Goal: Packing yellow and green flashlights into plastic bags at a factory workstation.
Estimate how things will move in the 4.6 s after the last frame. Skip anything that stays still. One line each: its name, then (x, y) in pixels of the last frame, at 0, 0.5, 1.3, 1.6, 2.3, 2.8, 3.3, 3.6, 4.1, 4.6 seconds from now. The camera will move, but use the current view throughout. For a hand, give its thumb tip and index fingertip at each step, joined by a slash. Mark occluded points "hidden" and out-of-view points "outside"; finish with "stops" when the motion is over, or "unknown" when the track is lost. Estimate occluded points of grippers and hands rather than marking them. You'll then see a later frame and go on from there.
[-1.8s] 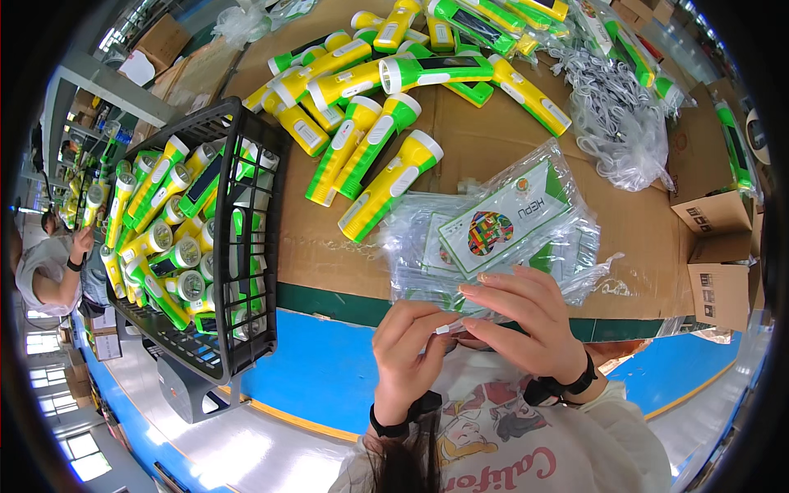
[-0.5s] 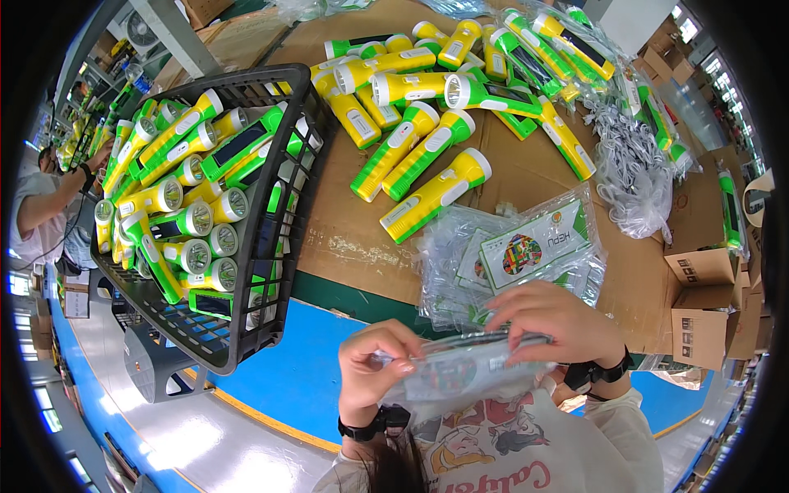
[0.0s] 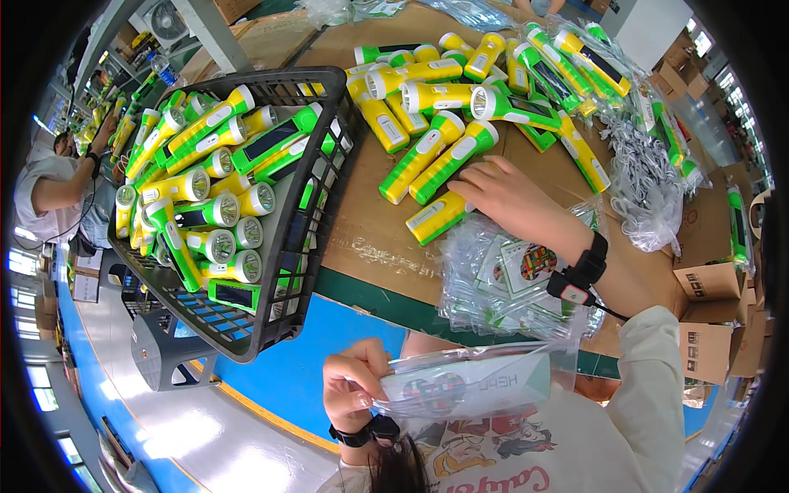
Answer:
clear zip bag with printed card: (475, 382) (480, 336) (531, 318) (526, 319) (519, 307) (512, 299) (506, 318) (506, 291) (690, 127) (687, 161)
yellow and green flashlight: (449, 208) (600, 302) (528, 313) (524, 315) (518, 307) (514, 299) (495, 314) (502, 292) (690, 127) (687, 161)
coiled white cable: hidden hidden hidden (630, 162) (644, 167) (533, 266) (507, 280) (493, 288) hidden hidden
left hand: (365, 408)/(379, 394) (476, 387)/(486, 373) (487, 356)/(494, 343) (486, 352)/(482, 310) (460, 329)/(468, 306) (463, 302)/(473, 284) (443, 288)/(454, 292) (381, 264)/(402, 263) (500, 340)/(505, 291) (498, 341)/(505, 292)
right hand: (480, 202)/(461, 191) (590, 318)/(544, 297) (643, 192)/(634, 165) (632, 170)/(625, 150) (646, 166)/(644, 159) (549, 288)/(550, 257) (493, 308)/(501, 291) (582, 279)/(583, 272) (723, 163)/(716, 163) (651, 220)/(655, 194)

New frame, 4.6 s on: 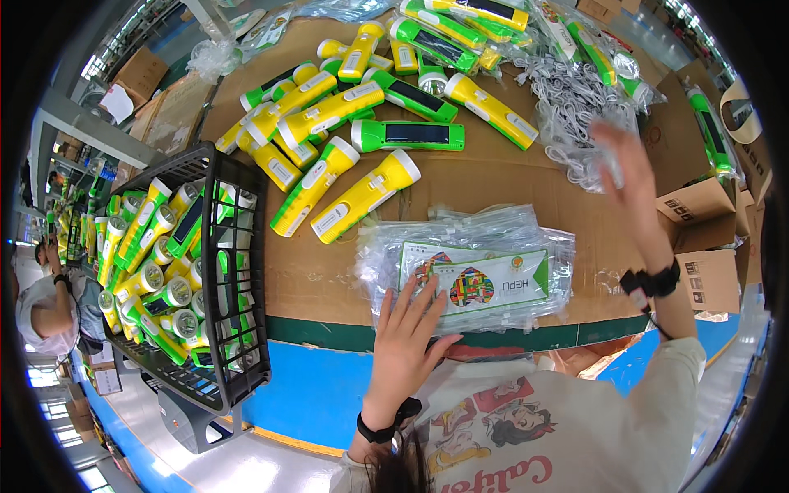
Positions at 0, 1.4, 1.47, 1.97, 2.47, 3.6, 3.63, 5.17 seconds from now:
clear zip bag with printed card: (481, 281) (545, 171) (521, 179) (452, 349) (447, 317) (401, 379) (404, 389) (439, 337)
yellow and green flashlight: (365, 196) (365, 196) (365, 196) (365, 196) (365, 196) (365, 196) (365, 196) (461, 363)
left hand: (456, 341)/(446, 293) (434, 332)/(434, 298) (436, 340)/(438, 311) (462, 355)/(454, 346) (405, 347)/(403, 344) (357, 402)/(354, 395) (350, 408)/(350, 401) (426, 411)/(418, 404)
right hand: (602, 161)/(596, 131) (582, 218)/(582, 209) (566, 241)/(568, 227) (491, 342)/(491, 332) (497, 308)/(491, 295) (458, 347)/(452, 321) (466, 358)/(451, 333) (483, 344)/(470, 329)

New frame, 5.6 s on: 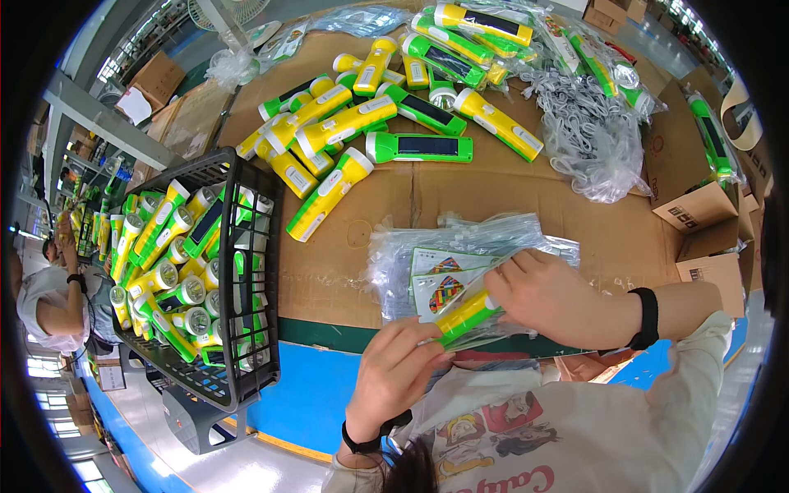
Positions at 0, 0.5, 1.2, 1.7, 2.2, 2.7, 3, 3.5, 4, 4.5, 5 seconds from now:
clear zip bag with printed card: (475, 314) (478, 300) (486, 302) (486, 301) (464, 315) (443, 312) (425, 312) (622, 63) (566, 35) stops
yellow and green flashlight: (472, 314) (480, 300) (486, 301) (486, 301) (464, 319) (450, 318) (428, 313) (622, 63) (566, 35) stops
coiled white cable: hidden (581, 138) (589, 153) (585, 255) (451, 305) (427, 312) (415, 311) hidden hidden hidden hidden
left hand: (438, 356)/(442, 346) (419, 324)/(414, 304) (416, 311)/(422, 305) (415, 310)/(421, 306) (422, 304)/(430, 303) (380, 297)/(399, 302) (314, 296)/(335, 301) (467, 336)/(465, 302) (462, 325)/(459, 297) (462, 337)/(457, 301) (453, 323)/(457, 297)
right hand: (509, 307)/(505, 282) (579, 141)/(582, 125) (594, 153)/(597, 144) (592, 264)/(604, 239) (467, 327)/(466, 305) (453, 307)/(465, 296) (515, 311)/(523, 300) (702, 99)/(686, 95) (555, 250)/(546, 230) (514, 323)/(507, 300) (495, 332)/(484, 308)

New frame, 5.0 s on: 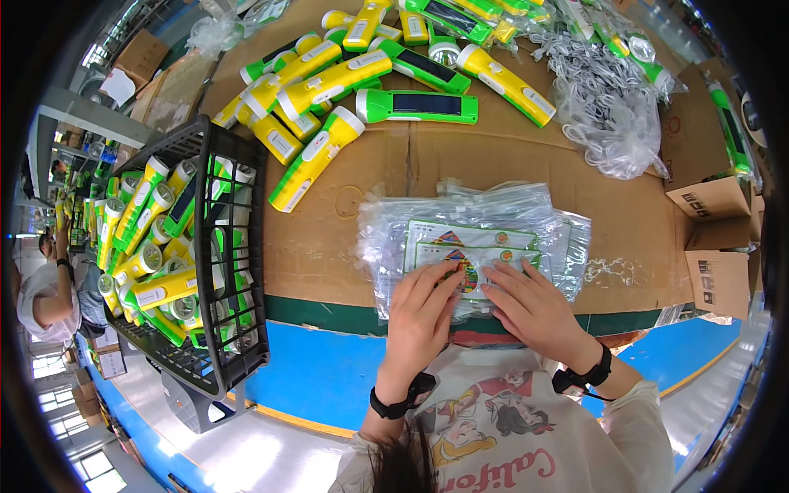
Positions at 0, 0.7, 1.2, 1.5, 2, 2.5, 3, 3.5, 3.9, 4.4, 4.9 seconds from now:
clear zip bag with printed card: (475, 274) (477, 273) (466, 306) (483, 295) (448, 330) (436, 359) (408, 346) (414, 345) (442, 366) (479, 317) (498, 282)
yellow and green flashlight: (418, 106) (418, 106) (418, 106) (418, 106) (418, 106) (418, 106) (416, 105) (473, 100) (507, 303) (490, 300) (498, 273)
left hand: (455, 300)/(461, 273) (488, 301)/(489, 276) (484, 315)/(476, 307) (429, 322)/(418, 313) (437, 320)/(435, 312) (438, 381)/(431, 369) (396, 397)/(400, 384) (432, 386)/(431, 375) (451, 381)/(456, 365) (454, 364)/(444, 352) (438, 309)/(432, 301)
right hand: (500, 312)/(489, 286) (506, 296)/(498, 271) (521, 311)/(524, 299) (546, 264)/(549, 255) (464, 329)/(470, 321) (503, 337)/(511, 319) (430, 107)/(431, 83) (480, 111)/(445, 92) (494, 337)/(456, 296) (528, 300)/(521, 281) (526, 280)/(514, 252)

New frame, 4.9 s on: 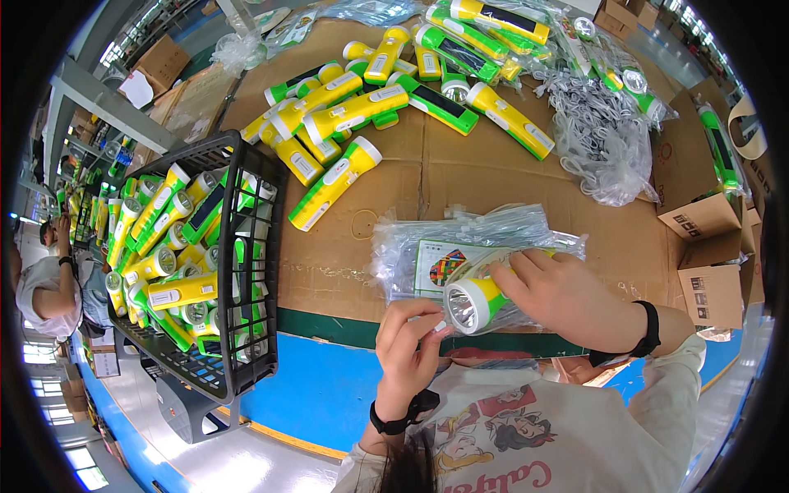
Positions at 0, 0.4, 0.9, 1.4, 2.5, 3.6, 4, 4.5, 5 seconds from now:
clear zip bag with printed card: (499, 293) (507, 295) (472, 295) (465, 300) (446, 285) (619, 64) stops
clear zip bag with printed card: (454, 267) (454, 267) (454, 267) (454, 267) (454, 267) (473, 269) (473, 268) (478, 255) (448, 337)
yellow and green flashlight: (499, 290) (513, 296) (476, 298) (467, 304) (455, 285) (619, 64) stops
coiled white cable: hidden hidden (574, 125) (493, 246) (452, 266) hidden hidden hidden hidden
left hand: (444, 324)/(439, 315) (465, 324)/(461, 321) (394, 297)/(389, 299) (386, 305)/(386, 303) (326, 285)/(349, 281) (431, 327)/(431, 311) (471, 340)/(475, 319) (463, 327)/(470, 299) (426, 397)/(415, 396)
right hand: (524, 298)/(513, 272) (531, 312)/(515, 286) (582, 134)/(570, 118) (515, 243)/(529, 235) (539, 262)/(537, 251) (511, 306)/(500, 290) (505, 313)/(489, 290) (534, 264)/(513, 241) (530, 318)/(536, 310)

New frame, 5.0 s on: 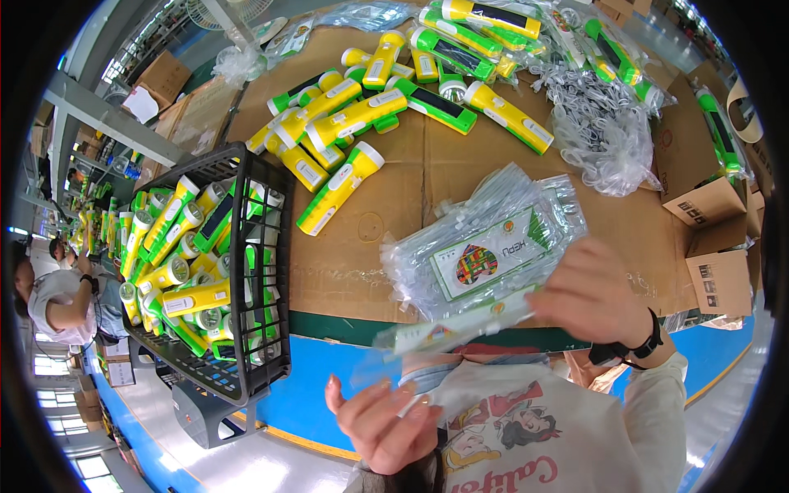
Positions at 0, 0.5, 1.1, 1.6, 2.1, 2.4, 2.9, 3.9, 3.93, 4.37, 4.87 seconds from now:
clear zip bag with printed card: (456, 330) (482, 324) (438, 325) (416, 339) (422, 406) (392, 358) (382, 360) (444, 295) (444, 295) (480, 299) (492, 293)
yellow and green flashlight: (435, 106) (435, 106) (435, 106) (435, 106) (435, 106) (435, 106) (438, 121) (476, 297) (475, 291) (490, 285) (486, 297)
left hand: (436, 390)/(424, 388) (430, 344)/(418, 345) (420, 331)/(416, 323) (416, 335)/(414, 324) (343, 395)/(348, 391) (308, 396)/(320, 395) (398, 419)/(389, 407) (451, 349)/(453, 340) (453, 351)/(455, 343) (466, 339)/(456, 333) (447, 329)/(435, 321)
right hand: (537, 311)/(542, 302) (534, 301)/(541, 289) (451, 335)/(451, 331) (432, 340)/(442, 332) (518, 405)/(488, 391) (450, 160)/(438, 145) (434, 103)/(430, 124) (491, 307)/(471, 289) (492, 306)/(471, 288) (497, 303)/(481, 281) (537, 313)/(519, 273)

